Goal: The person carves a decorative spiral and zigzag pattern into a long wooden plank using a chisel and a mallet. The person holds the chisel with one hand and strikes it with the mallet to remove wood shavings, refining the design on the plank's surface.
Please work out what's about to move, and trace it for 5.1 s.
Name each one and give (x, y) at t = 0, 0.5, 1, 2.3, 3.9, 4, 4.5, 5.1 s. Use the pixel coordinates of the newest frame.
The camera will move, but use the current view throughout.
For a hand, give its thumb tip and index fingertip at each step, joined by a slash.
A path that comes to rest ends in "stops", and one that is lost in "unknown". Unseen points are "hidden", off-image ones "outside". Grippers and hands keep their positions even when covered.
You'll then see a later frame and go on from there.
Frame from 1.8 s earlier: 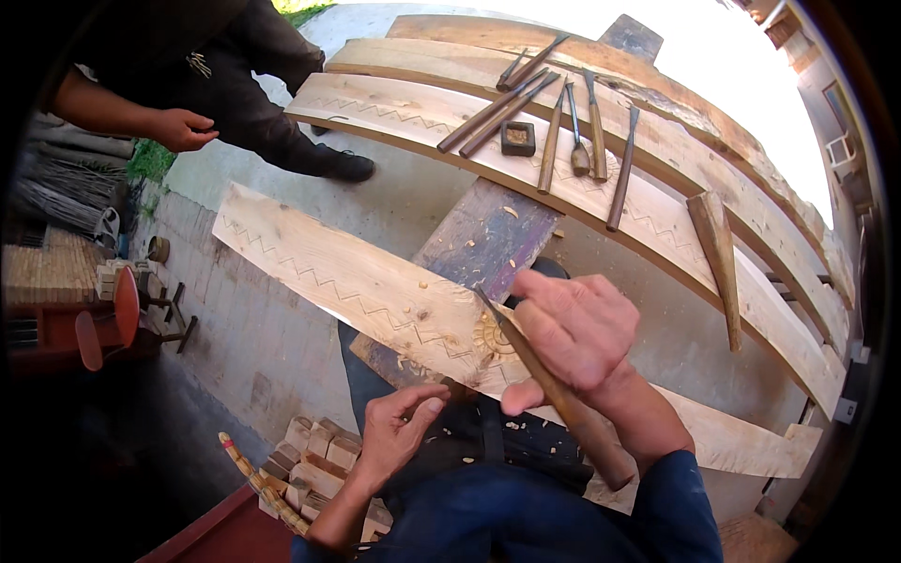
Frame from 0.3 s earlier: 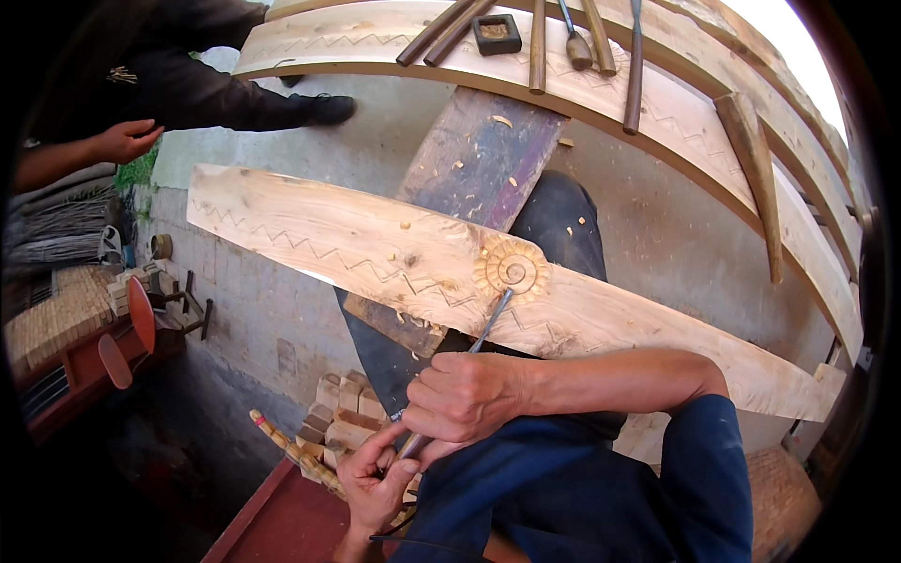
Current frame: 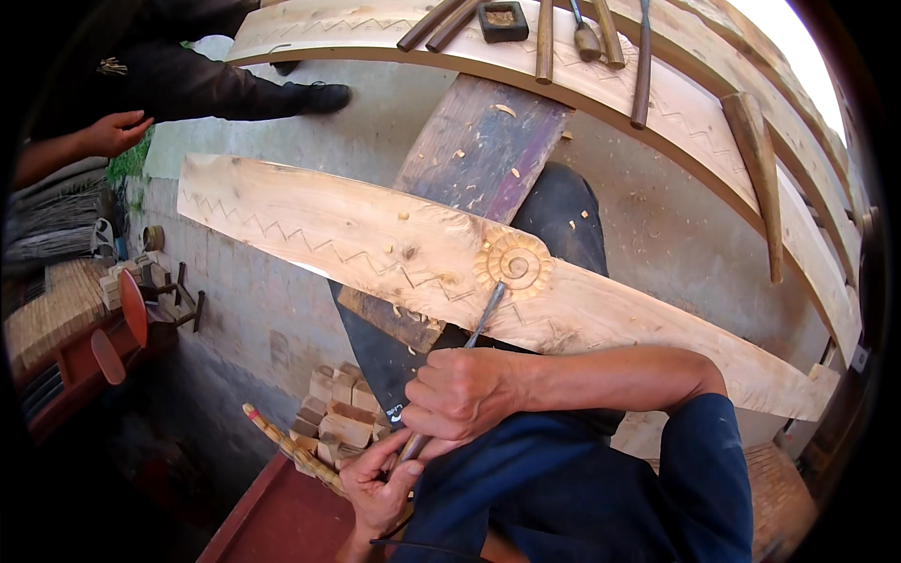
left hand: (423, 459)/(405, 428) (421, 459)/(405, 430) (418, 443)/(412, 424) (423, 449)/(421, 432) (424, 453)/(414, 431) (423, 453)/(413, 431) (407, 446)/(401, 424) (409, 437)/(404, 416)
right hand: (418, 452)/(442, 410) (418, 452)/(445, 411) (422, 445)/(440, 406) (432, 452)/(446, 412) (423, 457)/(450, 415) (422, 457)/(449, 415) (410, 449)/(431, 409) (410, 434)/(439, 402)

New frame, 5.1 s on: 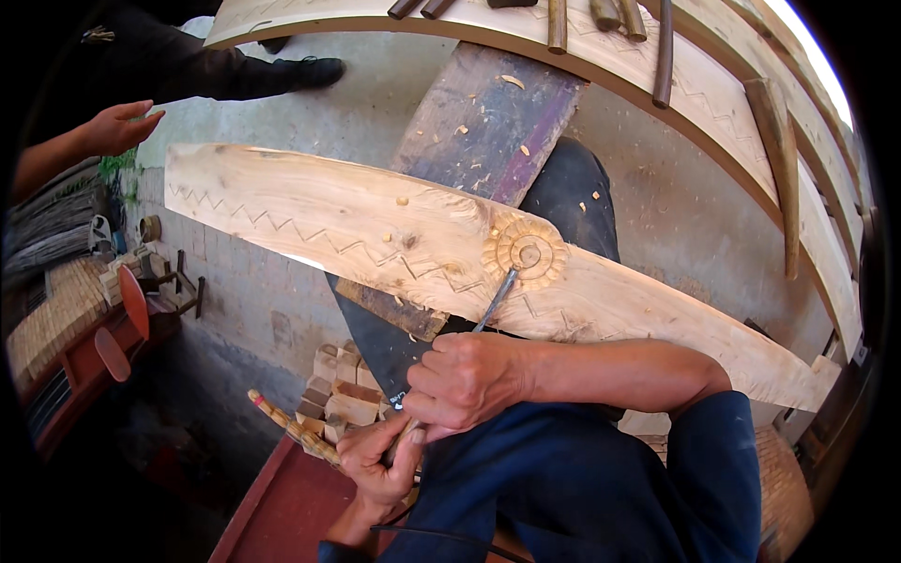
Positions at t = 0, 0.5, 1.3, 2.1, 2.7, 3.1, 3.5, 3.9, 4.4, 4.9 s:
wood-handled carving chisel: (453, 362) (456, 369) (457, 366) (463, 368) (456, 370) (461, 364) (469, 353) (465, 365) (479, 351) (480, 364)
left hand: (414, 430)/(409, 408) (431, 440)/(418, 416) (412, 443)/(410, 429) (429, 441)/(420, 421) (427, 445)/(418, 430) (420, 438)/(419, 431) (429, 427)/(429, 417) (430, 439)/(428, 422) (448, 427)/(453, 419) (455, 438)/(452, 422)
right hand: (415, 429)/(445, 396) (428, 442)/(450, 404) (427, 455)/(444, 407) (427, 444)/(453, 406) (425, 450)/(456, 407) (432, 449)/(449, 405) (436, 434)/(460, 397) (435, 443)/(462, 404) (453, 434)/(474, 393) (447, 438)/(474, 403)

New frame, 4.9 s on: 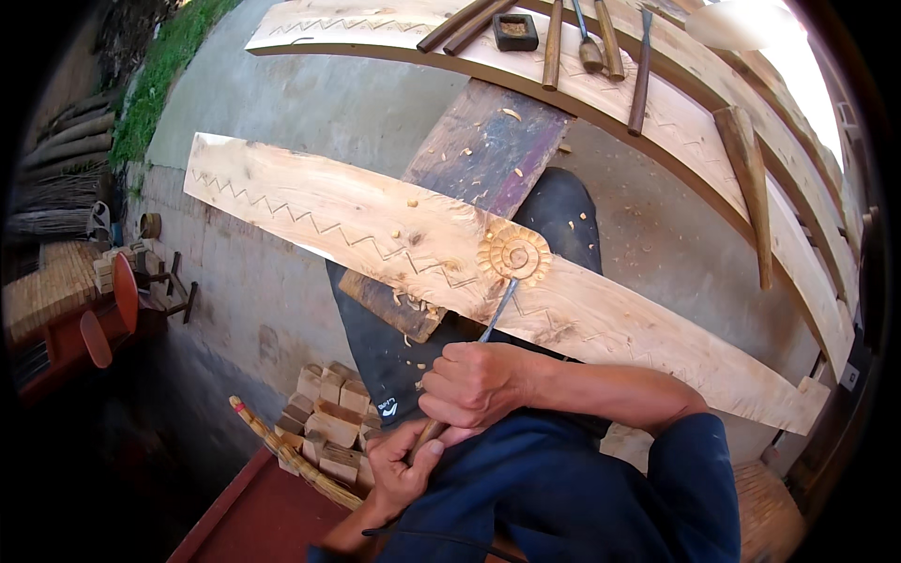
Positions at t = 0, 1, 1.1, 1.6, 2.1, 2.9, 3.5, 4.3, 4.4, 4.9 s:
wood-handled carving chisel: (469, 366) (522, 378) (529, 374) (683, 128) outside (476, 306) (475, 306) (480, 303) (460, 296) (450, 275)
left hand: (441, 438)/(439, 423) (493, 438)/(469, 391) (486, 446)/(462, 387) (486, 390)/(482, 382) (472, 373)/(468, 365) (468, 289)/(473, 259) (481, 291)/(485, 267) (488, 323)/(478, 323) (469, 315)/(462, 317) (452, 294)/(443, 269)
right hand: (434, 437)/(462, 400) (500, 393)/(498, 379) (507, 381)/(505, 369) (636, 125)/(654, 102) outside (482, 391)/(475, 379) (486, 373)/(502, 344) (482, 349)/(499, 343) (466, 357)/(484, 344) (453, 381)/(481, 372)

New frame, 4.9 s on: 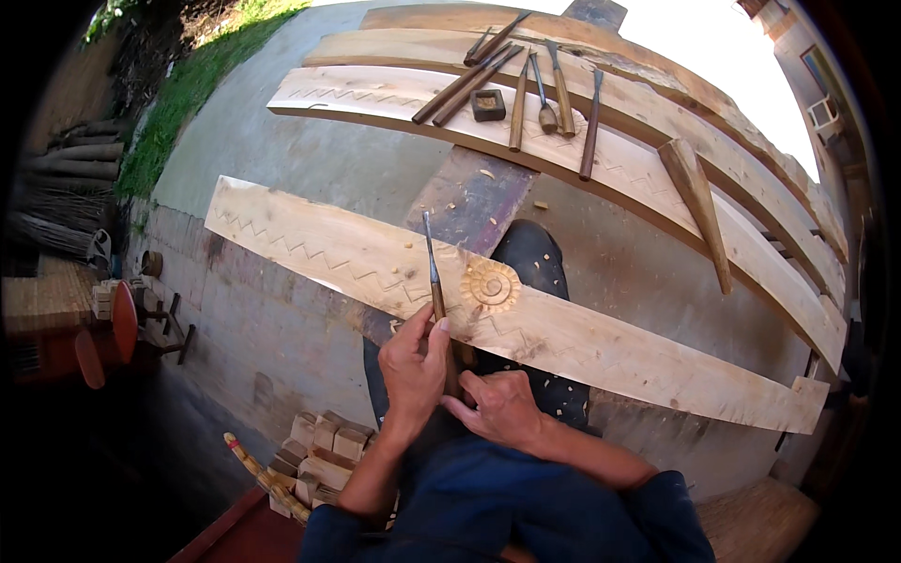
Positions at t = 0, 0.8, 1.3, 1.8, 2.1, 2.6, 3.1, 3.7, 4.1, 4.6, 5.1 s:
wood-handled carving chisel: (439, 308) (542, 360) (530, 385) (494, 395) (495, 398) (495, 397) (496, 394) (493, 390) (502, 403) (486, 398) (483, 398)
left hand: (441, 323)/(433, 303) (520, 346)/(536, 322) (530, 356)/(522, 342) (510, 357)/(501, 349) (509, 357)/(502, 351) (524, 357)/(499, 354) (522, 349)/(496, 359) (521, 348)/(494, 358) (540, 363)/(507, 358) (513, 351)/(493, 358) (512, 349)/(489, 358)
right hand: (444, 403)/(469, 394) (578, 428)/(577, 392) (508, 466)/(534, 449) (452, 472)/(488, 461) (453, 476)/(487, 462) (451, 473)/(491, 460) (454, 469)/(493, 456) (453, 464)/(489, 452) (456, 476)/(496, 465) (439, 468)/(478, 459) (428, 469)/(472, 458)

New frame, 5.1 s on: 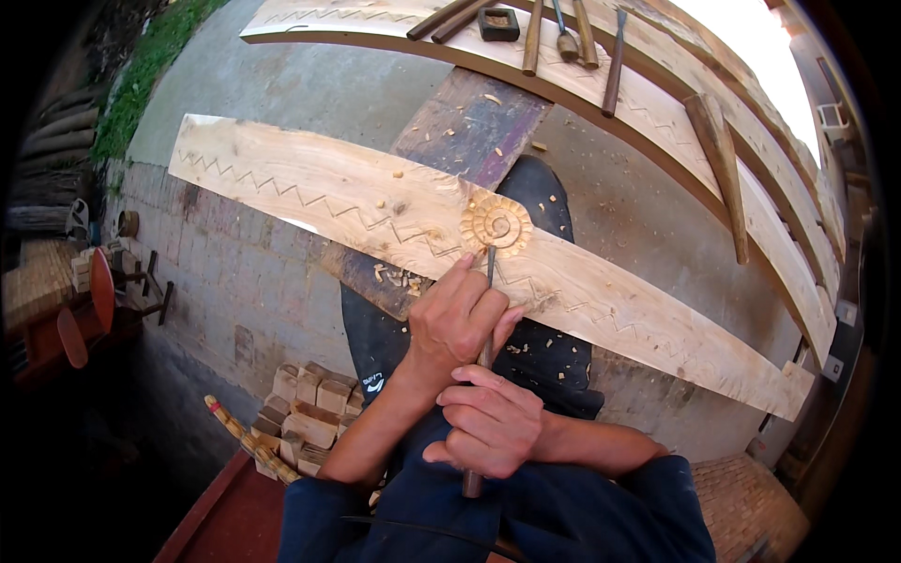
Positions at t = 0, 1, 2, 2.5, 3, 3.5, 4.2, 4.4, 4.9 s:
wood-handled carving chisel: (484, 360) (502, 354) (498, 361) (497, 354) (488, 343) (500, 359) (484, 358) (482, 350) (517, 361)
left hand: (518, 302)/(491, 312) (544, 316)/(506, 317) (527, 301)/(499, 310) (528, 294)/(495, 310) (531, 303)/(500, 301) (539, 316)/(506, 310) (526, 307)/(503, 301) (525, 304)/(504, 295) (545, 322)/(522, 310)
right hand: (422, 446)/(472, 431) (447, 449)/(490, 430) (446, 449)/(495, 431) (450, 438)/(493, 423) (444, 435)/(484, 419) (452, 447)/(494, 431) (426, 445)/(473, 428) (424, 434)/(469, 419) (472, 469)/(514, 440)

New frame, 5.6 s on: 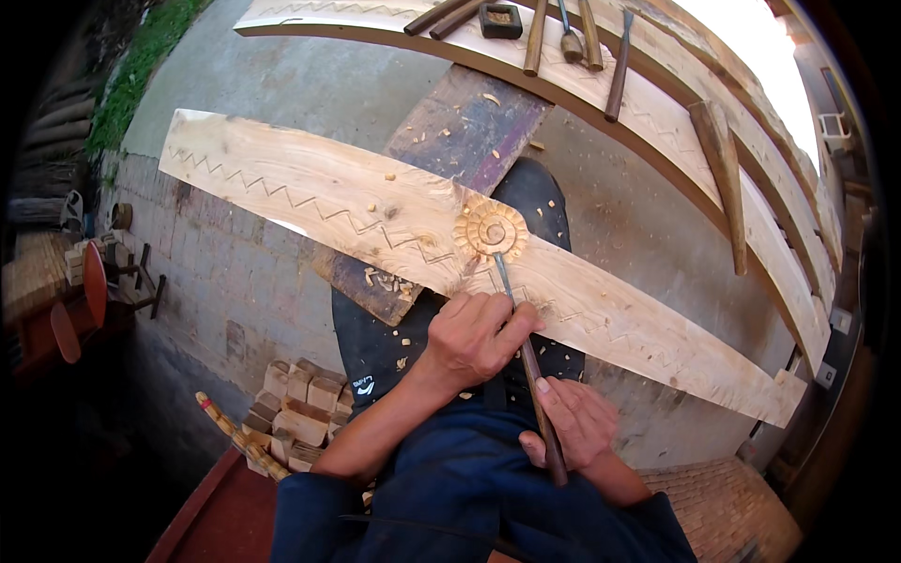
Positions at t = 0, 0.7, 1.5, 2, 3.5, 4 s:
left hand: (541, 322)/(526, 310) (544, 324)/(519, 314) (538, 322)/(512, 323) (536, 315)/(511, 319) (534, 307)/(510, 311) (544, 321)/(521, 311)
right hand: (512, 433)/(541, 382) (532, 416)/(543, 379) (532, 417)/(536, 382) (530, 406)/(534, 377) (524, 397)/(529, 368) (531, 409)/(538, 379)

